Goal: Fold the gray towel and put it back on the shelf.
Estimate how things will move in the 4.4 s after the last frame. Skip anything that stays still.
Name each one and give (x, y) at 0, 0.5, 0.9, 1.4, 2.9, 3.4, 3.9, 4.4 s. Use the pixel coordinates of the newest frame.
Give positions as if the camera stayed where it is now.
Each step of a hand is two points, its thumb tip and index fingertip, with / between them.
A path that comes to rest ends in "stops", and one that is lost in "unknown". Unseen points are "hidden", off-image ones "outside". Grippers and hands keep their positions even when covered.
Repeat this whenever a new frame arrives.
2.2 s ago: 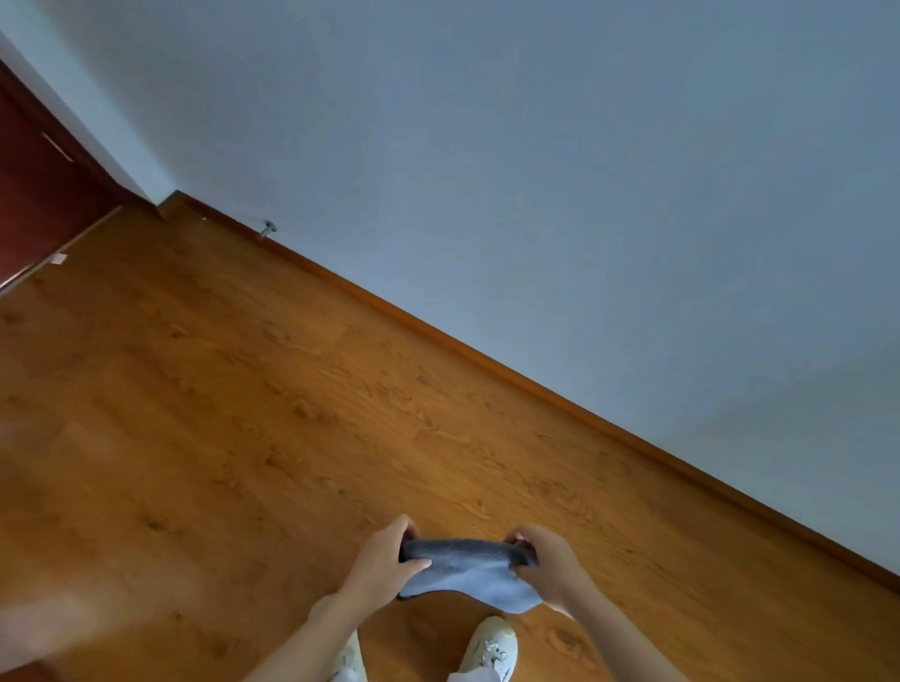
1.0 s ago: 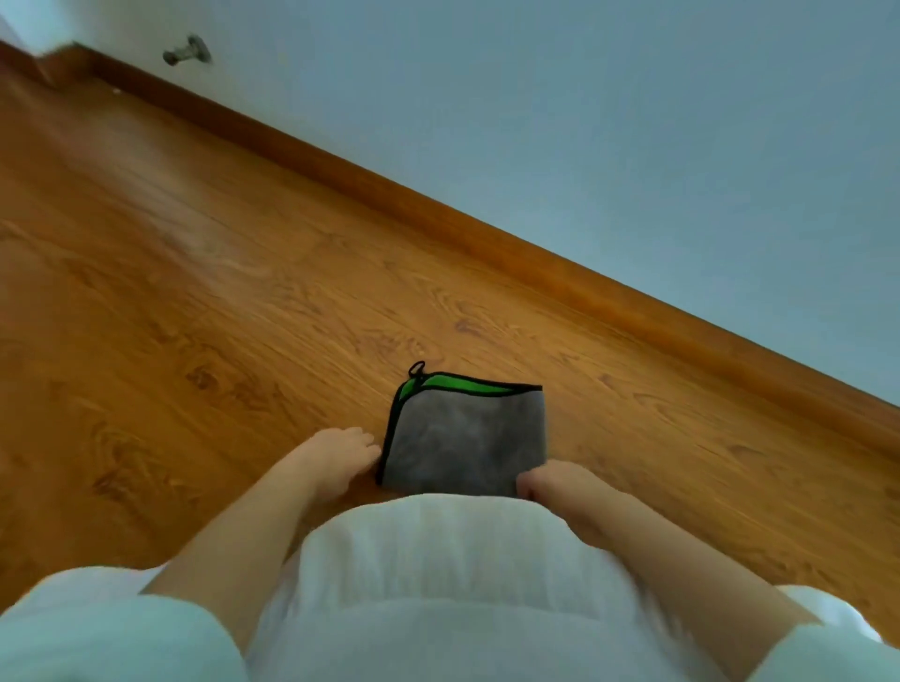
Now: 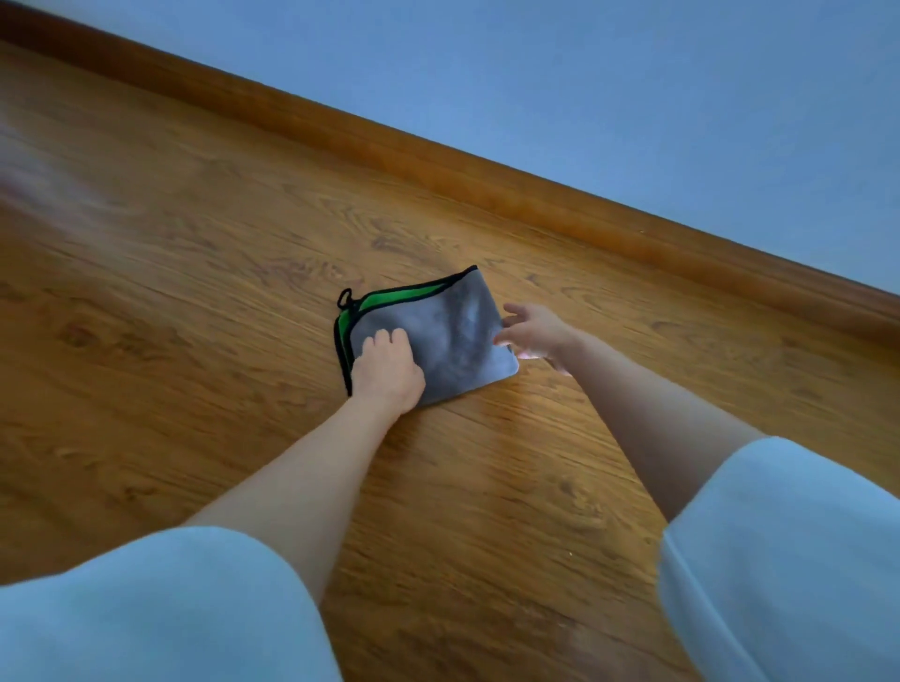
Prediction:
gray towel with black trim and green underside: (427, 339) (417, 356) (392, 367) (281, 417) (281, 306) (289, 342) (303, 427) (315, 468)
left hand: (409, 357)/(400, 344) (382, 327)/(404, 354) (343, 379)/(307, 364) (141, 434)/(81, 404) (265, 314)/(235, 283) (273, 354)/(243, 319) (290, 454)/(265, 418) (310, 502)/(282, 447)
right hand: (490, 343)/(506, 306) (432, 343)/(439, 338) (354, 461)/(336, 403) (377, 425)/(337, 360) (299, 319)/(311, 280) (311, 357)/(321, 314) (323, 442)/(327, 390) (340, 484)/(332, 426)

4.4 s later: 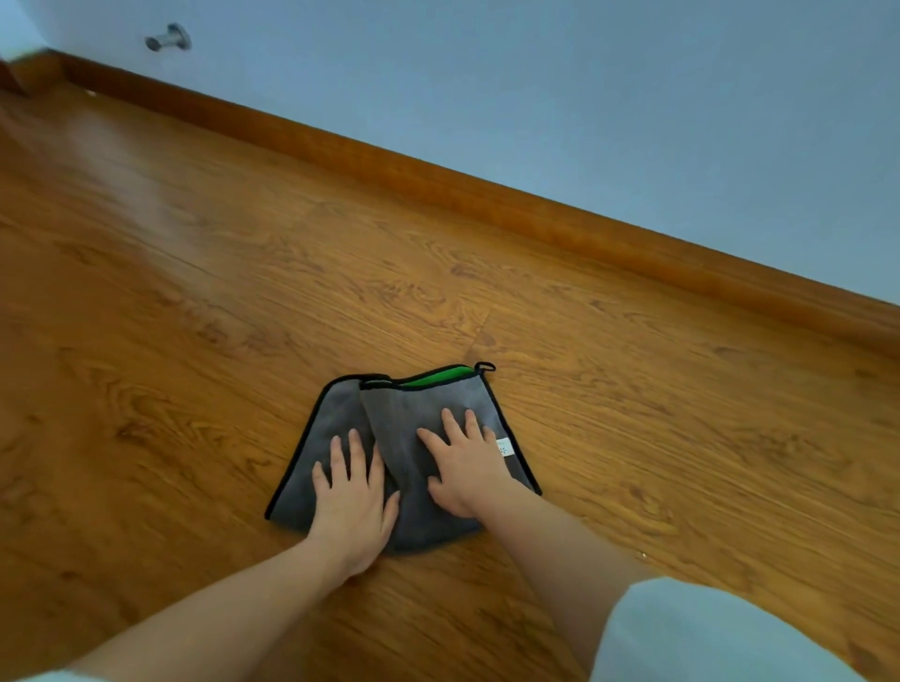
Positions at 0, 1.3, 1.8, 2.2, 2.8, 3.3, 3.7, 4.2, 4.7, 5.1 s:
gray towel with black trim and green underside: (404, 457) (389, 374) (378, 300) (376, 293) (413, 388) (480, 496) (500, 504) (515, 402) (521, 324) (519, 309)
left hand: (397, 487)/(374, 437) (384, 392)/(363, 364) (369, 314)/(348, 287) (368, 307)/(347, 280) (400, 402)/(381, 367) (460, 509)/(453, 456) (481, 514)/(481, 461) (503, 409)/(499, 372) (504, 329)/(498, 298) (504, 314)/(496, 285)
right hand: (426, 471)/(419, 421) (400, 383)/(397, 349) (389, 307)/(389, 282) (390, 302)/(390, 278) (429, 402)/(432, 366) (493, 521)/(504, 479) (507, 528)/(519, 488) (524, 425)/(534, 391) (530, 339)/(539, 311) (530, 324)/(539, 297)

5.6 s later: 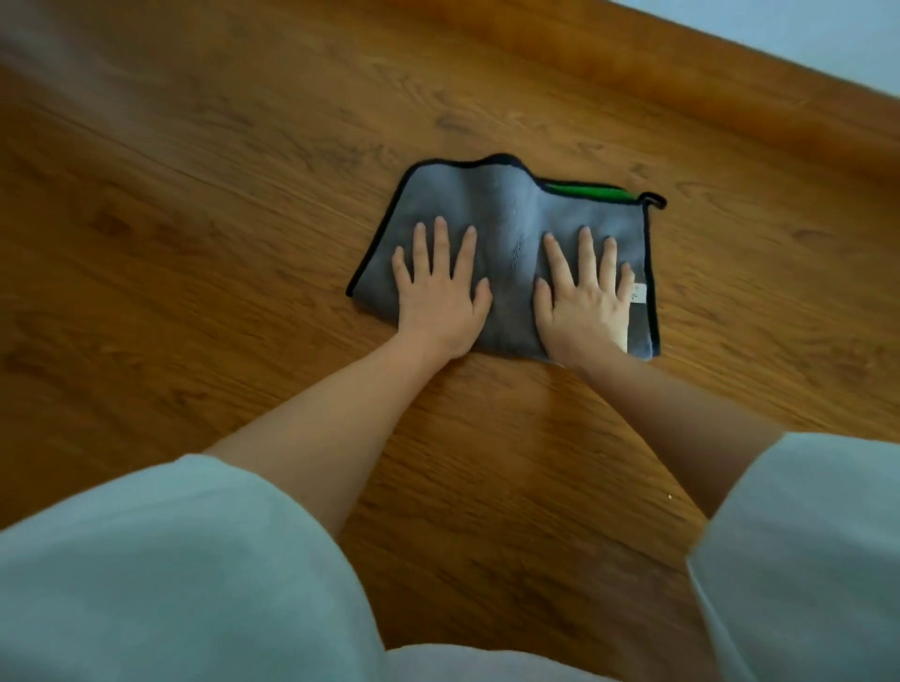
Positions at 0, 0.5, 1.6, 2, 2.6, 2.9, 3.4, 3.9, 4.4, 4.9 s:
gray towel with black trim and green underside: (515, 263) (515, 449) (638, 446) (655, 310) (656, 269) (600, 345) (391, 438) (217, 553) (129, 496) (76, 365)
left hand: (484, 279)/(467, 224) (499, 493)/(478, 428) (619, 509)/(631, 412) (630, 346)/(612, 270) (621, 304)/(612, 233) (571, 393)/(560, 318) (372, 495)/(360, 418) (248, 611)/(207, 541) (140, 546)/(96, 505) (66, 415)/(23, 381)
right hand: (539, 280)/(552, 233) (532, 473)/(532, 419) (643, 475)/(652, 419) (700, 335)/(716, 294) (699, 292)/(719, 252) (634, 365)/(639, 317) (414, 462)/(408, 396) (241, 601)/(207, 534) (145, 513)/(125, 459) (97, 367)/(80, 318)

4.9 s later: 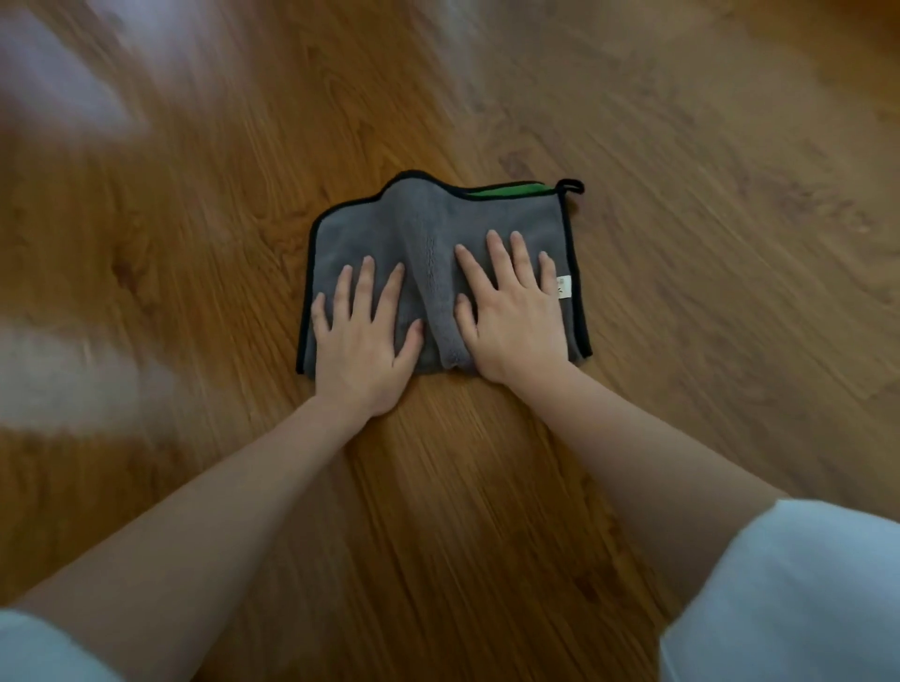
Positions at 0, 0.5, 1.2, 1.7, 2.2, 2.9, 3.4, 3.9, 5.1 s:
gray towel with black trim and green underside: (442, 278) (428, 254) (427, 222) (482, 332) (563, 518) (625, 295) (649, 149) (654, 171) (714, 547)
left hand: (416, 317)/(394, 269) (393, 284)/(372, 247) (406, 247)/(369, 207) (445, 357)/(412, 320) (542, 547)/(503, 471) (609, 326)/(583, 269) (628, 174)/(601, 126) (628, 198)/(597, 147) (617, 548)/(646, 513)
right hand: (460, 291)/(466, 240) (450, 257)/(451, 213) (449, 221)/(446, 175) (520, 341)/(527, 291) (604, 556)/(595, 491) (640, 318)/(643, 268) (665, 164)/(675, 121) (673, 186)/(681, 142) (746, 639)/(788, 545)

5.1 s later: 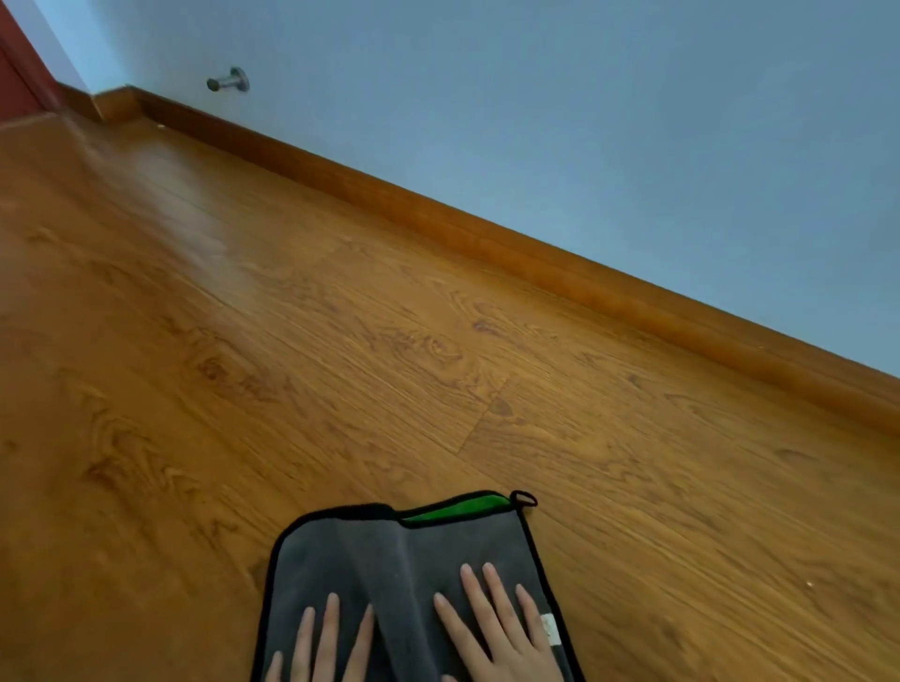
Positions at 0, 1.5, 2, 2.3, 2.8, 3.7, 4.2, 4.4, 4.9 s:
gray towel with black trim and green underside: (405, 602) (441, 450) (532, 561) (566, 638) (564, 596) (556, 414) (554, 424) (553, 444) (537, 543)
left hand: (343, 647)/(366, 602) (434, 472)/(409, 437) (527, 566)/(500, 504) (557, 672)/(540, 567) (556, 631)/(537, 560) (549, 436)/(531, 390) (541, 445)/(526, 400) (536, 466)/(520, 418) (512, 580)/(493, 521)
right hand: (428, 664)/(436, 572) (457, 460)/(457, 420) (560, 574)/(553, 535) (589, 655)/(582, 600) (574, 627)/(570, 566) (574, 434)/(578, 399) (574, 444)/(578, 406) (574, 466)/(580, 426) (556, 568)/(560, 519)

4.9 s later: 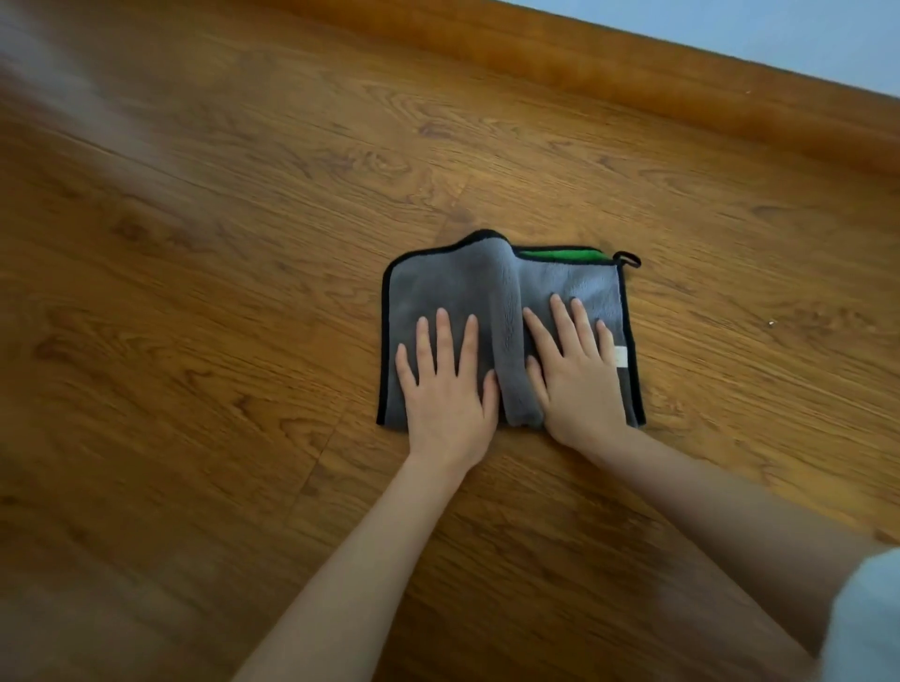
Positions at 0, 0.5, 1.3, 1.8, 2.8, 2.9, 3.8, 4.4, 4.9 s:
gray towel with black trim and green underside: (509, 336) (349, 431) (276, 511) (642, 495) outside outside outside outside outside
left hand: (488, 370)/(465, 326) (319, 474)/(298, 426) (265, 537)/(186, 526) (603, 485)/(582, 428) outside outside outside outside outside
right hand: (529, 352)/(531, 314) (376, 446)/(372, 396) (300, 541)/(280, 490) (672, 530)/(649, 466) outside outside outside outside outside

